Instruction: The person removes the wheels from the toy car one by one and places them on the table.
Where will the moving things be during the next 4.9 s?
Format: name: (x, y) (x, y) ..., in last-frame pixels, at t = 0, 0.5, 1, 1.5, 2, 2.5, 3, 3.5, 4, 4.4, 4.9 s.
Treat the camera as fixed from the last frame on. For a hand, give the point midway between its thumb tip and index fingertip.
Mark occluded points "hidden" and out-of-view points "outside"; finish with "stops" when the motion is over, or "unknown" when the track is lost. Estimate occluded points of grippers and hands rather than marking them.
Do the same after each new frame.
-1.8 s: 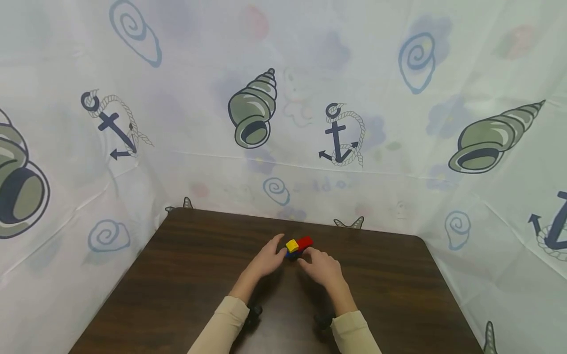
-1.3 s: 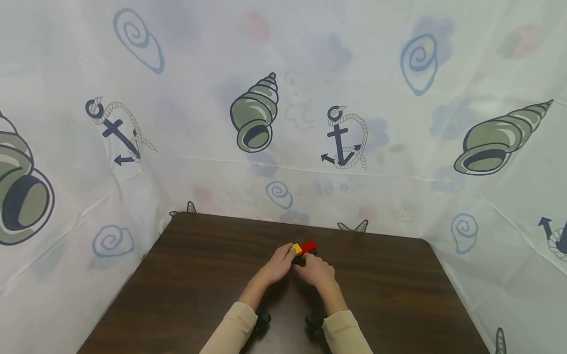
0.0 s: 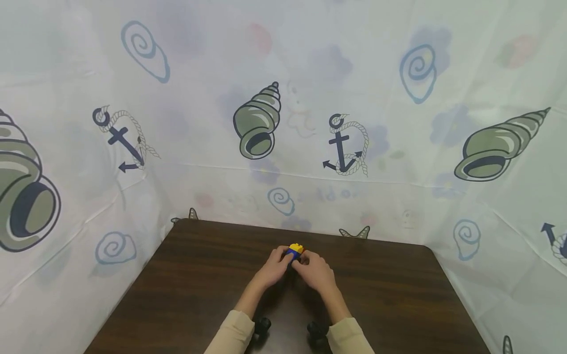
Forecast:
blue, red and yellow toy car: (295, 253) (289, 265) (293, 259) (299, 259) (299, 256) (304, 258) (304, 258) (301, 256) (294, 251) (286, 245) (290, 247)
small black toy wheel: hidden hidden hidden hidden (311, 243) (316, 244) (316, 244) (317, 245) (317, 246) (321, 239) (329, 242)
small black toy wheel: hidden hidden (297, 275) (303, 274) (303, 272) (311, 274) (309, 276) (304, 274) (302, 268) (297, 258) (303, 260)
small black toy wheel: hidden hidden hidden hidden hidden hidden hidden (296, 242) (285, 240) (276, 234) hidden
left hand: (285, 250) (285, 247) (290, 242) (298, 238) (299, 235) (305, 236) (305, 238) (302, 237) (295, 228) (284, 222) (289, 230)
right hand: (289, 263) (288, 257) (291, 254) (300, 251) (301, 249) (308, 249) (309, 249) (308, 248) (311, 245) (315, 239) (322, 239)

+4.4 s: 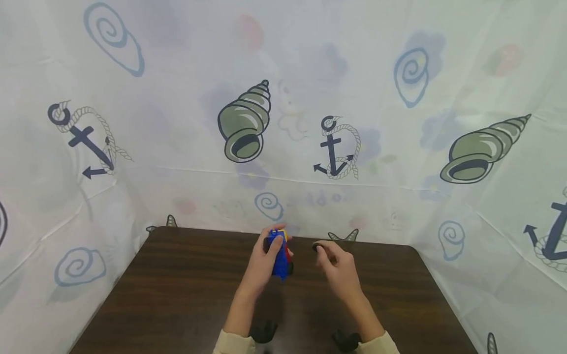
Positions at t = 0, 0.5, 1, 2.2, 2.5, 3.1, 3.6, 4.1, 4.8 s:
blue, red and yellow toy car: (280, 256) (285, 257) (292, 268) (293, 270) (289, 258) (289, 255) (292, 258) (290, 258) (292, 271)
small black toy wheel: (315, 247) (322, 249) (329, 252) (325, 255) (324, 255) hidden hidden (327, 256) (327, 256)
small black toy wheel: (291, 268) (296, 270) (302, 284) (310, 284) (308, 265) (308, 259) hidden hidden hidden
left hand: (276, 230) (281, 238) (291, 251) (291, 254) (285, 247) (283, 243) (291, 253) (292, 260) (289, 276)
right hand: (309, 247) (315, 246) (318, 252) (322, 251) (323, 250) (313, 247) (297, 263) (296, 267) (299, 281)

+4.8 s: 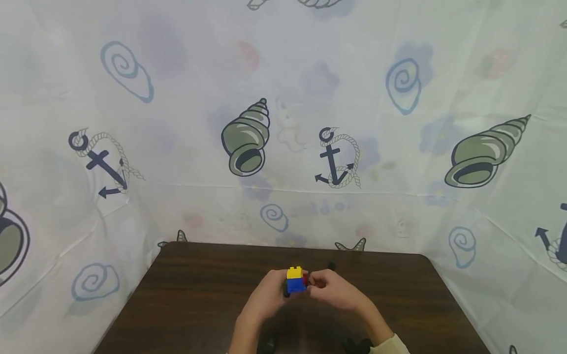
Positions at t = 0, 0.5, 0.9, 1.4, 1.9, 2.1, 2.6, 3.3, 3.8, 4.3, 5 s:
blue, red and yellow toy car: (297, 280) (307, 283) (307, 273) (302, 269) (306, 270) (305, 272) (304, 270) (305, 272) (297, 265) (289, 256) (292, 253)
small black toy wheel: hidden hidden hidden hidden hidden hidden (302, 283) (308, 283) (306, 283) (340, 262) (345, 263)
small black toy wheel: hidden hidden hidden (295, 256) (301, 255) (300, 256) (300, 255) (300, 256) (291, 249) (283, 248) (293, 254)
small black toy wheel: hidden hidden hidden hidden hidden hidden hidden hidden (282, 280) (279, 275) (274, 268)
left hand: (293, 286) (296, 286) (304, 281) (302, 269) (304, 271) (302, 274) (302, 274) (301, 275) (293, 262) (286, 258) (286, 256)
right hand: (303, 291) (298, 288) (305, 283) (298, 289) (298, 291) (297, 291) (294, 294) (298, 290) (298, 287) (332, 262) (341, 263)

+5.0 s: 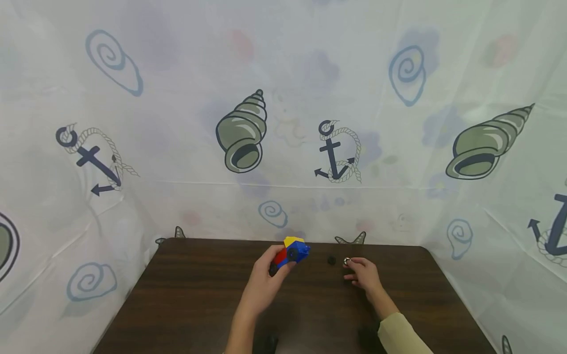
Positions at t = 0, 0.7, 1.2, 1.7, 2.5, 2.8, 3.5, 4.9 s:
blue, red and yellow toy car: (291, 253) (293, 255) (294, 257) (293, 263) (301, 261) (307, 262) (298, 283) (293, 284)
small black toy wheel: (293, 254) (301, 258) (303, 259) (306, 266) (312, 264) (311, 268) (310, 277) hidden
small black toy wheel: (274, 268) (276, 270) (277, 271) (276, 276) (287, 275) (300, 281) (302, 301) (294, 302)
left hand: (286, 256) (285, 258) (286, 261) (287, 267) (292, 258) (303, 261) (293, 260) (291, 260)
right hand: (342, 259) (339, 257) (342, 256) (344, 258) (312, 262) (310, 262) (302, 271) (294, 282)

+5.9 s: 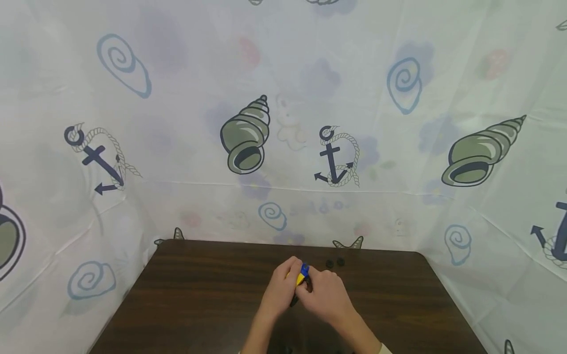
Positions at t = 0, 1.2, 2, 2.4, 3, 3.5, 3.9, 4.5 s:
blue, red and yellow toy car: (300, 281) (293, 288) (291, 285) (291, 284) (292, 284) (292, 286) stops
small black toy wheel: (309, 283) (308, 279) (333, 284) (352, 275) (359, 262) (353, 260) stops
right hand: (299, 288) (299, 278) (318, 283) (340, 275) (347, 262) stops

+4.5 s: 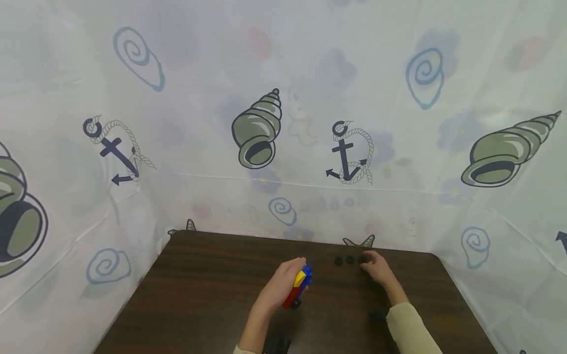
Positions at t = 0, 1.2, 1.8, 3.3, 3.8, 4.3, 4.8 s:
blue, red and yellow toy car: (299, 286) (286, 278) (288, 277) (285, 277) (282, 276) (278, 274) (286, 273)
small black toy wheel: (296, 304) (294, 296) (294, 293) (293, 295) (295, 293) (299, 289) (318, 285)
left hand: (300, 262) (277, 256) (279, 257) (274, 259) (270, 258) (266, 256) (274, 250)
right hand: (355, 258) (294, 295) (286, 298) (282, 300) (284, 298) (285, 291) (303, 287)

